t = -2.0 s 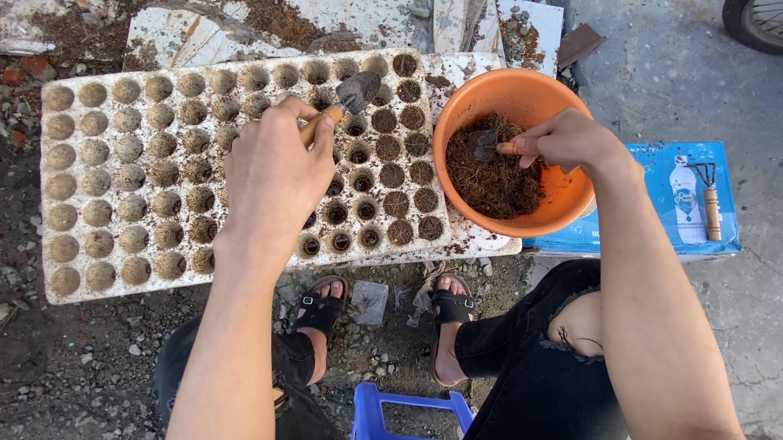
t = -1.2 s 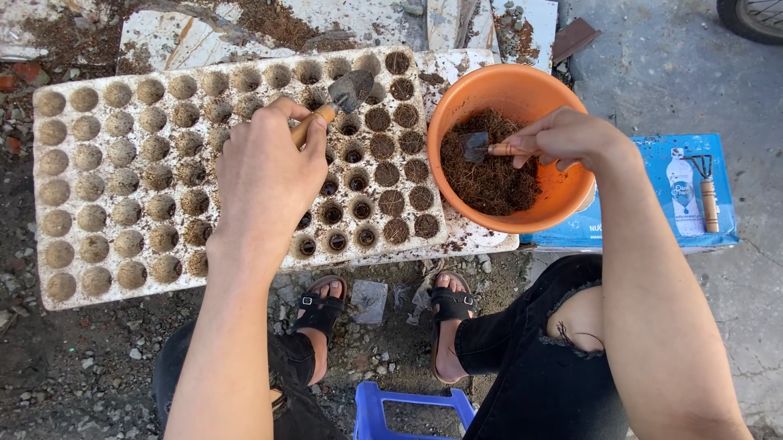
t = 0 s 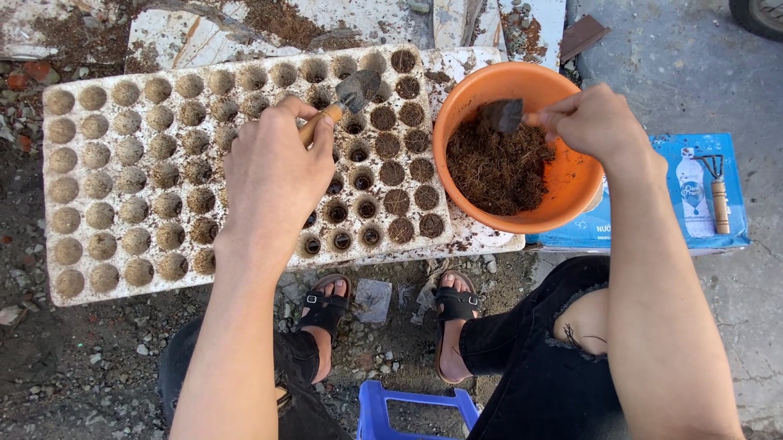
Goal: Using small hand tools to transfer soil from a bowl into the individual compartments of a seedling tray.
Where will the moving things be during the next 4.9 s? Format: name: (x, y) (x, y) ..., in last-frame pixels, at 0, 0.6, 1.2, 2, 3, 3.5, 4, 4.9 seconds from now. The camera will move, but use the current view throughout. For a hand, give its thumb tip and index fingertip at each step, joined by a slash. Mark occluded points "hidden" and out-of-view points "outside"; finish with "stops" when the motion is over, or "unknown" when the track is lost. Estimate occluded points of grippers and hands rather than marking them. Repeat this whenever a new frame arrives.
small spade with reddish wooden handle: (536, 119) (507, 137) (511, 130) (511, 144) (511, 142) (507, 150) (508, 153) (497, 109)
right hand: (525, 120)/(532, 128) (507, 138)/(504, 140) (513, 131)/(511, 123) (518, 141)/(513, 144) (516, 132)/(513, 146) (517, 138)/(511, 161) (520, 141)/(517, 168) (510, 107)/(492, 114)

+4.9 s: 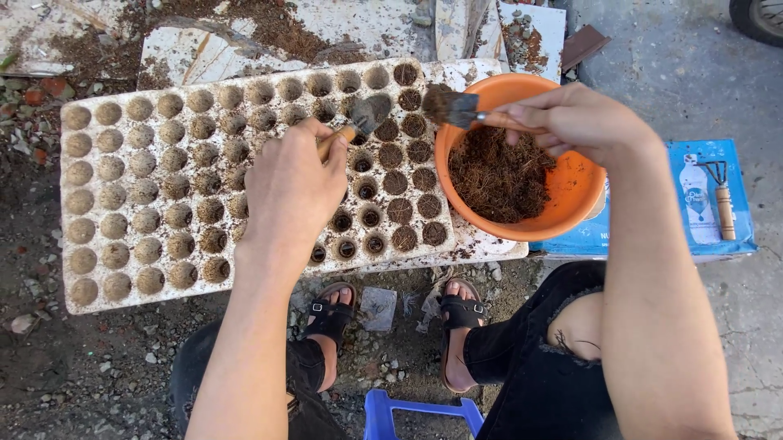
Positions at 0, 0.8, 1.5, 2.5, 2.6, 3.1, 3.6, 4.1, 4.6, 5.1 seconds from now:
small pointed trowel with yellowish wooden handle: (349, 132) (323, 122) (324, 120) (351, 120) stops
small spade with reddish wooden handle: (495, 119) (434, 86) (430, 98) (511, 121) (516, 116) (521, 112) (522, 108) (505, 123) (504, 126) (526, 107)
left hand: (343, 153)/(338, 154) (320, 137)/(316, 141) (323, 137)/(315, 136) (349, 138)/(343, 142) stops
right hand: (509, 116)/(492, 124) (438, 95)/(433, 78) (439, 101)/(428, 94) (522, 124)/(514, 115) (523, 119)/(514, 110) (530, 118)/(522, 110) (527, 110)/(523, 103) (513, 115)/(513, 119) (499, 127)/(509, 123) (533, 89)/(541, 101)

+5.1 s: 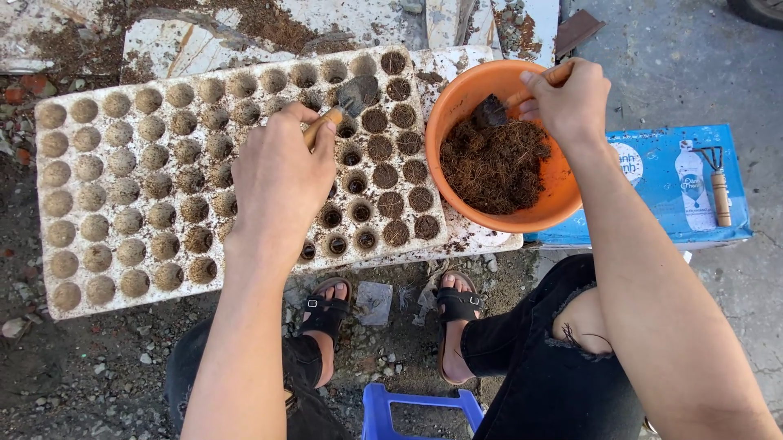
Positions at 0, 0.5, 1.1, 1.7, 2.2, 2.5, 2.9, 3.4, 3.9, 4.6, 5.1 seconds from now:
small pointed trowel with yellowish wooden handle: (334, 116) (334, 117) (333, 115) (334, 115) (326, 116) (319, 120) (331, 117) (308, 110) (297, 107) (300, 107) (315, 117)
small spade with reddish wooden handle: (519, 97) (508, 105) (505, 124) (516, 114) (512, 61) (455, 54) (420, 51) (424, 54) (404, 48) (422, 41) (437, 76)
left hand: (335, 135)/(326, 138) (331, 137)/(325, 135) (332, 133)/(324, 136) (330, 138)/(329, 141) (322, 135)/(319, 140) (319, 140)/(316, 144) (330, 136)/(320, 135) (305, 131)/(300, 129) (293, 131)/(288, 127) (298, 129)/(294, 128) (315, 135)/(311, 142)
right hand: (526, 78)/(534, 90) (522, 83)/(539, 80) (517, 95)/(504, 130) (542, 81)/(532, 106) (552, 32)/(540, 49) (490, 23)/(500, 35) (427, 32)/(443, 33) (448, 24)/(462, 29) (424, 44)/(427, 37) (449, 21)/(460, 22) (459, 59)/(479, 73)

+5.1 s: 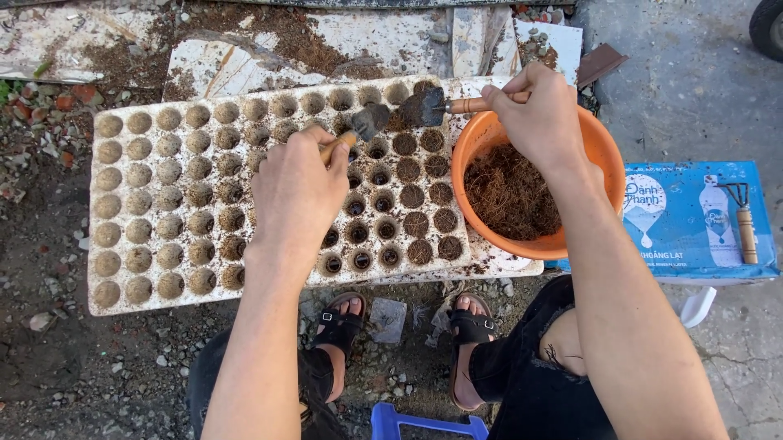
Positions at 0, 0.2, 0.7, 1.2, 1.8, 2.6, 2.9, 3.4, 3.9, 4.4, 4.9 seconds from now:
small pointed trowel with yellowish wooden handle: (349, 138) (352, 144) (357, 143) (338, 132) (335, 131) (332, 130) (338, 134) (351, 141) (345, 139) stops
small spade with reddish wooden handle: (465, 105) (468, 100) (470, 89) (473, 98) (451, 132) (445, 130) (458, 121) (446, 133) stops
left hand: (348, 155)/(343, 161) (348, 164)/(345, 160) (359, 156)/(352, 160) (335, 148)/(334, 157) (333, 146)/(334, 156) (330, 147)/(328, 154) (335, 148)/(334, 156) (351, 158)/(352, 166) (344, 156)/(343, 165) stops
right hand: (486, 90)/(505, 104) (496, 79)/(508, 94) (510, 78)/(512, 90) (482, 100)/(481, 106) (460, 137)/(453, 132) (454, 140)/(440, 132) (470, 122)/(457, 116) (448, 138)/(440, 133) stops

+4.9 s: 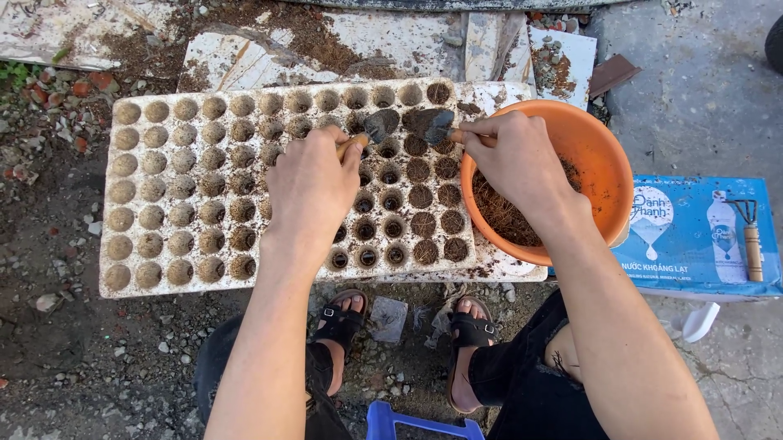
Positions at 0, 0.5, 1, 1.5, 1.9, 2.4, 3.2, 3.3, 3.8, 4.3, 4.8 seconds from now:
small spade with reddish wooden handle: (461, 136) (455, 142) (453, 140) (448, 145) (472, 133) (446, 146) (469, 97) (455, 92) (445, 106) (446, 107) (467, 90)
right hand: (469, 146)/(455, 134) (459, 153)/(450, 144) (456, 145)/(446, 136) (448, 155)/(440, 148) (474, 142)/(469, 136) (447, 156)/(443, 150) (477, 93)/(471, 86) (465, 93)/(462, 84) (448, 108)/(442, 99) (450, 106)/(446, 99) (463, 93)/(465, 82)

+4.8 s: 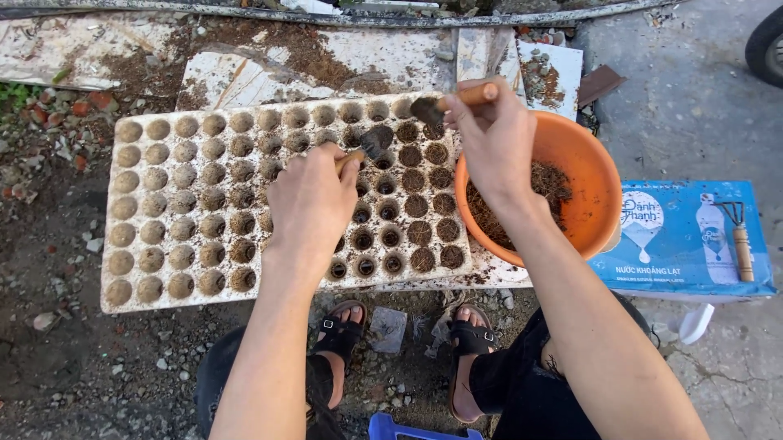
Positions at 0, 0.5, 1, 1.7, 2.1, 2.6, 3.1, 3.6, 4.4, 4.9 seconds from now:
small spade with reddish wooden handle: (455, 100) (471, 129) (448, 134) (465, 129) (446, 146) (452, 143) (448, 146) (446, 144) (446, 145) (441, 150)
right hand: (451, 103)/(454, 93) (486, 129)/(488, 122) (451, 135)/(446, 129) (473, 133)/(460, 130) (445, 153)/(439, 141) (450, 151)/(445, 137) (447, 154)/(442, 142) (446, 148)/(436, 139) (449, 153)/(440, 143) (441, 159)/(435, 148)

